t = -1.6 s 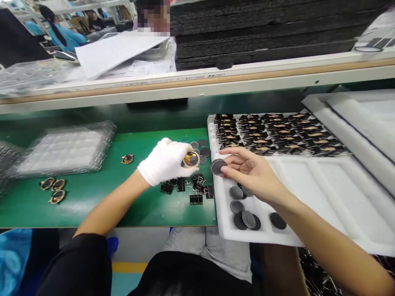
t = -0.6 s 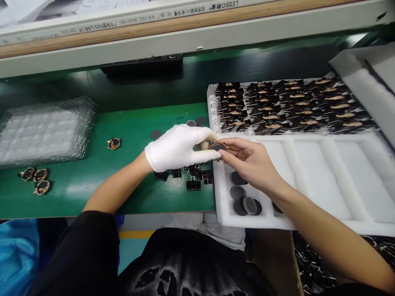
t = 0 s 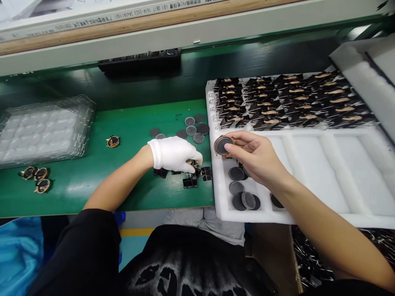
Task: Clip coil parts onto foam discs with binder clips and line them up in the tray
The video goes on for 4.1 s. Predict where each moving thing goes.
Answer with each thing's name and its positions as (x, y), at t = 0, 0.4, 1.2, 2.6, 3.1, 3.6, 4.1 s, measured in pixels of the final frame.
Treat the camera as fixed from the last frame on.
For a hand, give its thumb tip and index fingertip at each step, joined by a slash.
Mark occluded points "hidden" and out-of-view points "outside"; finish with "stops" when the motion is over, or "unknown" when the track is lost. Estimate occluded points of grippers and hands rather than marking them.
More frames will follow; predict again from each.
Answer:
gold round coil part: (223, 146) (222, 149) (218, 157) (239, 131) (256, 126) (224, 150) (228, 156)
dark foam disc: (223, 146) (223, 148) (217, 160) (242, 132) (259, 127) (227, 151) (232, 157)
black binder clip: (193, 165) (198, 158) (217, 145) (224, 140) (253, 141) (231, 163) hidden
black binder clip: hidden hidden hidden hidden hidden (222, 131) (221, 139)
left hand: (195, 171)/(196, 167) (194, 159)/(188, 154) (214, 138)/(196, 146) (222, 152)/(201, 156) (208, 155)/(190, 153) (211, 135)/(191, 147) (213, 151)/(191, 151)
right hand: (223, 145)/(223, 139) (221, 149)/(220, 144) (216, 165)/(212, 158) (240, 132)/(239, 129) (256, 122)/(253, 124) (227, 149)/(222, 143) (229, 157)/(221, 153)

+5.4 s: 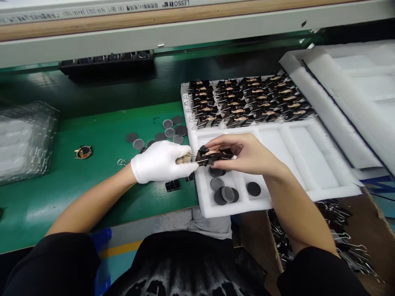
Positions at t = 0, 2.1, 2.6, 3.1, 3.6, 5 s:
gold round coil part: (213, 153) (309, 127) stops
black binder clip: (227, 154) (320, 125) stops
black binder clip: (203, 155) (296, 129) stops
gold round coil part: (83, 152) hidden (94, 153) (109, 130) (180, 139) (178, 151)
dark foam disc: (254, 189) hidden hidden (210, 159) hidden (179, 152)
left hand: (195, 166)/(177, 165) (77, 136)/(88, 128) (99, 162)/(91, 151) (103, 125)/(109, 123) (179, 140)/(192, 128) unknown

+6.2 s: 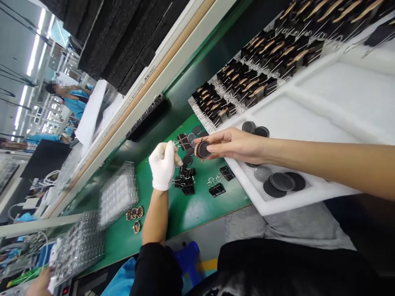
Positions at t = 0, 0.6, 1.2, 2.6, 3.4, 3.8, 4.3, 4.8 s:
gold round coil part: (202, 149) (203, 164) (204, 164) (202, 143) (205, 156) (204, 160) (219, 147) (223, 151)
dark foam disc: (203, 149) (204, 166) (205, 168) (203, 144) (206, 157) (205, 161) (219, 148) (224, 153)
black binder clip: (183, 141) (200, 155) (200, 157) (198, 152) (212, 164) (218, 153) (227, 139) (233, 144)
black binder clip: (217, 189) (217, 189) (217, 189) (217, 189) (200, 148) (208, 153) (218, 154) (227, 158)
left hand: (172, 142)/(176, 153) (204, 164)/(190, 175) (202, 169)/(188, 174) (200, 158)/(197, 170) (186, 153)/(191, 166) (205, 168)/(186, 174) (211, 167)/(199, 174) (219, 171)/(211, 174)
right hand: (205, 150)/(200, 148) (203, 164)/(202, 163) (205, 168)/(205, 165) (200, 146)/(203, 140) (199, 156)/(200, 156) (200, 164)/(202, 165) (217, 152)/(215, 146) (225, 160)/(219, 156)

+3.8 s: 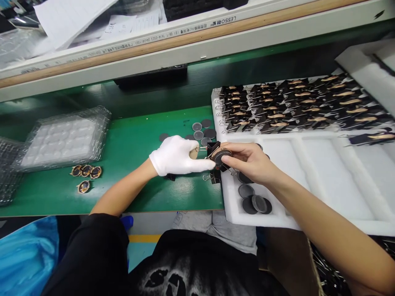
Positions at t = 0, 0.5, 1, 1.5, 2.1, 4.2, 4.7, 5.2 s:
gold round coil part: (221, 156) (237, 151) (240, 156) (252, 163) outside hidden hidden hidden
dark foam disc: (222, 158) (237, 152) (240, 159) (245, 168) hidden hidden hidden hidden
black binder clip: (238, 156) (252, 148) (255, 156) (265, 165) outside hidden hidden hidden
black binder clip: (213, 150) (221, 155) (227, 163) (226, 171) (385, 149) hidden hidden hidden
gold round coil part: hidden hidden hidden hidden hidden (64, 178) (82, 174) (99, 167)
left hand: (210, 163)/(185, 158) (215, 164)/(198, 165) (219, 171)/(206, 170) (209, 164)/(211, 163) (208, 160)/(207, 154) (112, 166)/(106, 157) (93, 172)/(84, 168) (150, 163)/(141, 150)
right hand: (218, 158)/(213, 159) (234, 155)/(232, 148) (237, 166)/(231, 159) (244, 178)/(229, 162) outside unknown

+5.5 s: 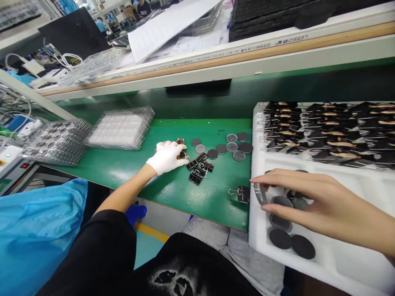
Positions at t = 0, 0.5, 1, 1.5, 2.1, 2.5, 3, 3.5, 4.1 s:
gold round coil part: (183, 155) (209, 158) (264, 166) (285, 160) (272, 176) (275, 177) (292, 162) (286, 168) (281, 165)
dark foam disc: (260, 193) (260, 171) (264, 168) (287, 162) (272, 181) (274, 181) (294, 164) (286, 170) (282, 167)
black binder clip: (243, 194) (243, 194) (243, 194) (247, 193) (265, 161) (261, 165) (265, 170) (268, 173) (266, 170)
gold round coil part: (147, 153) (161, 150) stops
left hand: (187, 161)/(184, 149) (206, 144)/(205, 143) (263, 165)/(273, 156) (250, 187)/(229, 185) (264, 173)/(231, 168) (270, 181)/(234, 177) (257, 180)/(233, 173) (263, 184)/(236, 179) (265, 178)/(239, 179)
right hand: (263, 203)/(251, 185) (259, 181)/(257, 164) (255, 174)/(265, 142) (282, 160)/(281, 157) (266, 180)/(263, 177) (265, 183)/(264, 178) (288, 164)/(286, 159) (279, 170)/(278, 166) (275, 167)/(273, 163)

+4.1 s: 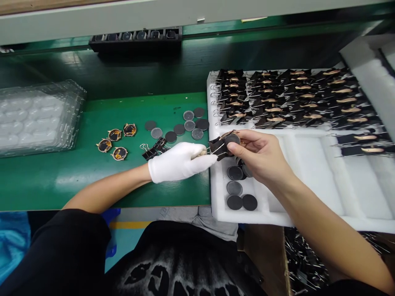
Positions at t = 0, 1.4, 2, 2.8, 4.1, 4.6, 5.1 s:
gold round coil part: (231, 141) (225, 161) (249, 144) (243, 169) outside outside outside
dark foam disc: (232, 143) (228, 162) (249, 146) (239, 173) hidden hidden hidden
black binder clip: (219, 148) (224, 171) (265, 147) (255, 167) hidden hidden outside
black binder clip: hidden (211, 151) (218, 158) (229, 175) outside (375, 160) (375, 164)
left hand: (219, 158)/(196, 164) (214, 158)/(179, 157) (215, 172)/(187, 167) (223, 191)/(194, 182) (179, 145)/(162, 146) (181, 145)/(161, 147) (176, 144)/(162, 146)
right hand: (225, 145)/(225, 140) (218, 164)/(217, 158) (242, 151)/(241, 146) (240, 176)/(234, 177) outside (387, 146)/(369, 155) (268, 174)/(272, 157)

